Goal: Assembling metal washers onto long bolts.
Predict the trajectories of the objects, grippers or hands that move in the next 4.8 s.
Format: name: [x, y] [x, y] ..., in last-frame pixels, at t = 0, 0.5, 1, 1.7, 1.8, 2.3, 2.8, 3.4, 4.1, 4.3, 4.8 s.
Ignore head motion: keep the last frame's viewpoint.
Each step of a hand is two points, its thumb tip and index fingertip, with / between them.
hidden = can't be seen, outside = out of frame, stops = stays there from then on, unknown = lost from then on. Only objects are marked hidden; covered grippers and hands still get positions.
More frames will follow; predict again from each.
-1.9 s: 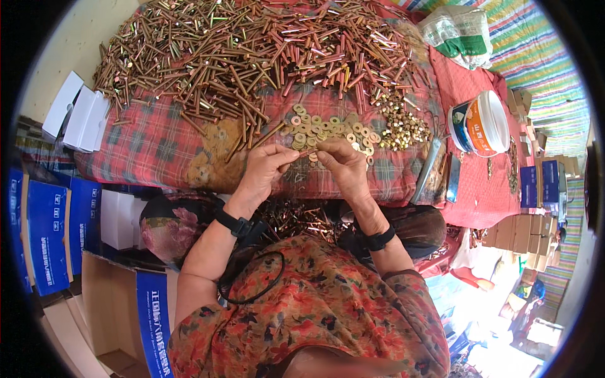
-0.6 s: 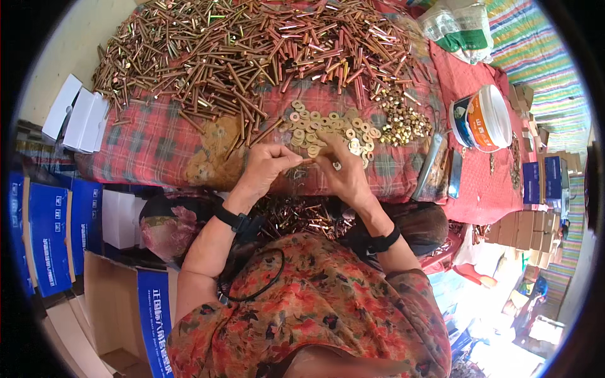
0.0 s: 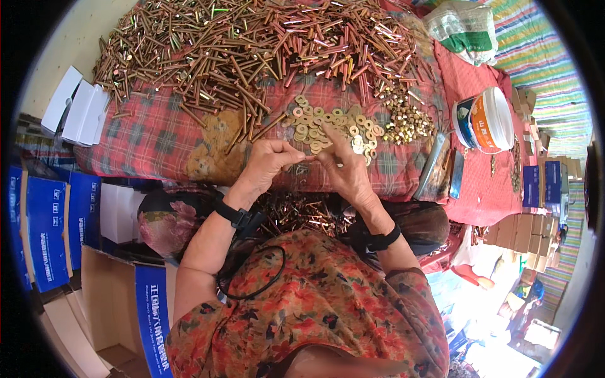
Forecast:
long brass-colored bolt: [270, 126] [276, 122] [268, 119] [303, 132] [304, 132] [300, 129] [296, 125] [309, 148] [302, 138] stops
copper-colored sleeve: hidden hidden hidden hidden hidden [368, 86] [322, 121] [312, 147] [303, 138] stops
small brass cone nut: hidden hidden hidden hidden hidden hidden hidden hidden [338, 117] [321, 127] [319, 134]
left hand: [302, 155]/[300, 159] [291, 139]/[290, 137] [274, 123]/[267, 121] [289, 136]/[295, 132] [290, 136]/[295, 132] [288, 135]/[290, 137] [284, 129]/[286, 129] [303, 150]/[305, 153] [295, 139]/[294, 139] stops
right hand: [322, 158]/[328, 127] [329, 122]/[330, 118] [322, 114]/[329, 110] [322, 125]/[321, 124] [321, 128]/[320, 125] [365, 101]/[372, 98] [348, 129]/[341, 119] [348, 122]/[350, 121] [344, 119]/[343, 115] [332, 129]/[327, 123] [323, 140]/[321, 130]

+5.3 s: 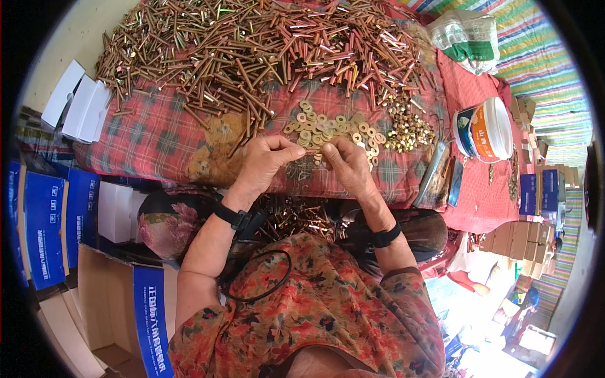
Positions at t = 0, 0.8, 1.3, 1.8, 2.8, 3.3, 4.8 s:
long brass-colored bolt: [311, 151] [311, 153] [298, 205] hidden hidden hidden hidden
long brass-colored bolt: hidden hidden hidden [263, 101] [300, 139] [292, 130] [300, 147]
copper-colored sleeve: [312, 151] [313, 153] [300, 208] hidden hidden hidden hidden
copper-colored sleeve: hidden hidden hidden hidden hidden [351, 82] [303, 145]
left hand: [301, 150]/[299, 152] [301, 152]/[299, 154] [309, 175]/[306, 171] [274, 116]/[268, 108] [293, 140]/[294, 148] [283, 134]/[285, 138] [297, 145]/[297, 149]
right hand: [323, 153]/[322, 151] [324, 150]/[328, 125] [316, 137]/[320, 128] [308, 107]/[311, 105] [313, 132]/[313, 124] [344, 93]/[356, 89] [389, 111]/[393, 111]

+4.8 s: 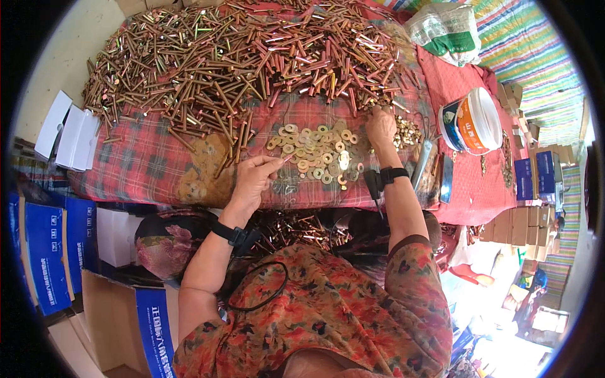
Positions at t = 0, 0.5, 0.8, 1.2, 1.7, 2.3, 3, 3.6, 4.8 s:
long brass-colored bolt: hidden hidden hidden hidden hidden hidden [246, 132] [277, 140] [278, 142]
small brass cone nut: hidden [316, 143] [299, 156] [300, 166] [302, 166] [297, 166] hidden hidden hidden
left hand: [280, 160]/[280, 163] [279, 159]/[278, 163] [278, 163]/[276, 167] [282, 171]/[279, 173] [284, 172]/[282, 173] [283, 170]/[282, 172] [251, 138]/[241, 139] [263, 150]/[266, 151] [269, 150]/[270, 156]
right hand: [370, 114]/[375, 113] [320, 145]/[319, 139] [301, 160]/[299, 152] [302, 163]/[304, 171] [303, 163]/[303, 139] [300, 165]/[308, 130] [289, 127]/[294, 121] [296, 133]/[293, 128] [352, 112]/[356, 106]

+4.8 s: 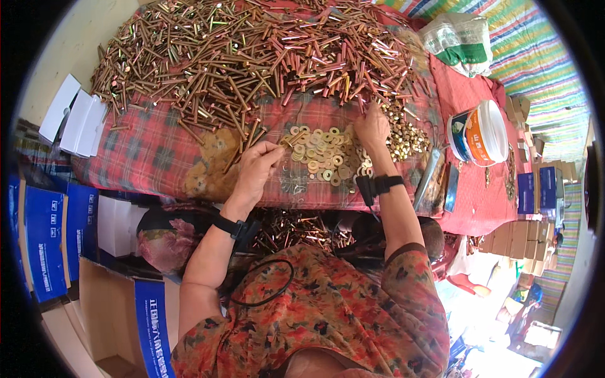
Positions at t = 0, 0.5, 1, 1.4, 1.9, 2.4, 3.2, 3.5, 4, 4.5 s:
long brass-colored bolt: [291, 141] [288, 144] [305, 167] [299, 158] [301, 161] [297, 168] [321, 178] [319, 177] [325, 183] [311, 176]
copper-colored sleeve: [362, 106] [312, 141] [315, 169] [305, 159] [303, 163] [314, 173] hidden hidden hidden hidden
left hand: [281, 149]/[282, 155] [275, 150]/[276, 155] [298, 162]/[301, 166] [292, 159]/[292, 162] [289, 161]/[289, 164] [287, 168]/[287, 172] [320, 179]/[311, 189] [314, 166]/[309, 178] [322, 176]/[316, 183] [299, 168]/[300, 172]
right hand: [364, 116]/[368, 111] [335, 145]/[327, 136] [311, 172]/[306, 166] [385, 147]/[383, 140] [326, 151]/[322, 148] [311, 167]/[313, 163] [330, 174]/[332, 168] [332, 177]/[336, 168] [339, 179]/[340, 175] [331, 180]/[333, 161]

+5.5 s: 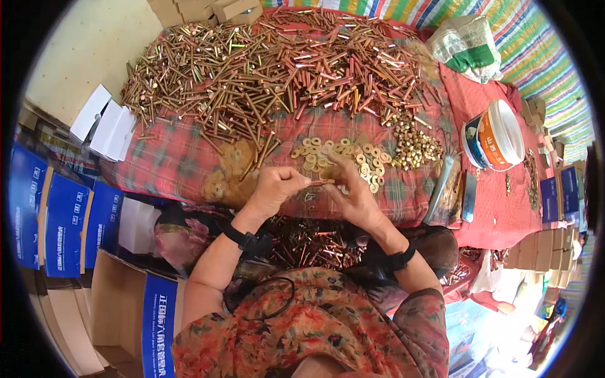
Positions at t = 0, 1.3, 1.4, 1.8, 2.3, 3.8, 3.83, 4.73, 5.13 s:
long brass-colored bolt: [317, 183] [327, 187] [329, 193] [321, 195] [324, 193] [310, 167] [307, 168] hidden hidden
copper-colored sleeve: [317, 183] [326, 187] [329, 193] [324, 195] [325, 192] hidden hidden hidden hidden
white label sheet: hidden hidden hidden hidden [112, 131] hidden hidden [382, 217] [448, 244]
left hand: [309, 181]/[305, 187] [322, 184]/[318, 191] [324, 189]/[319, 196] [320, 184]/[316, 174] [123, 128]/[118, 125] [200, 71]/[205, 50] [203, 71]/[208, 49] [373, 219]/[394, 176] [416, 239]/[412, 234]
right hand: [330, 179]/[330, 158] [340, 184]/[341, 159] [339, 188]/[340, 164] [337, 187]/[337, 189] [339, 175]/[337, 185] [320, 163]/[322, 161] [321, 164]/[322, 161] [409, 211]/[403, 198] [472, 253]/[470, 242]

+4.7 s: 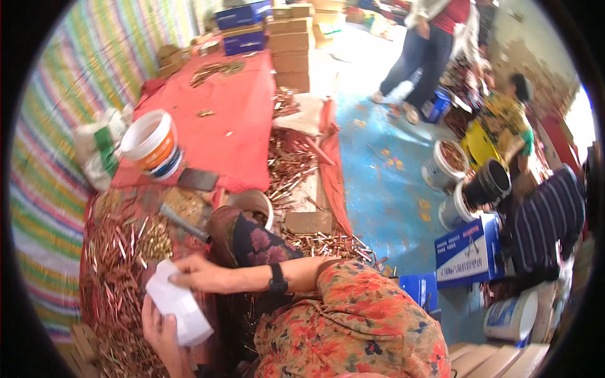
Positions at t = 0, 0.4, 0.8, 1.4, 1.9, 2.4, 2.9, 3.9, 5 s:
white label sheet: [177, 304] [194, 244] [201, 233] [199, 215] [205, 205] [210, 200] [218, 207] [237, 207] [191, 250]
left hand: [171, 318]/[149, 294] [188, 279]/[190, 278] [177, 254]/[171, 250] [170, 231]/[176, 216] [190, 214]/[195, 207] [206, 214]/[204, 202] [211, 221]/[210, 210] [232, 220]/[231, 210] [185, 258]/[182, 254]
right hand: [171, 282]/[167, 283] [204, 213]/[197, 215] [222, 220]/[214, 214] [230, 217]/[227, 210] [242, 200]/[234, 184] [283, 168]/[280, 161] [269, 199]/[265, 196] [270, 224]/[266, 221] [265, 230]/[259, 229]

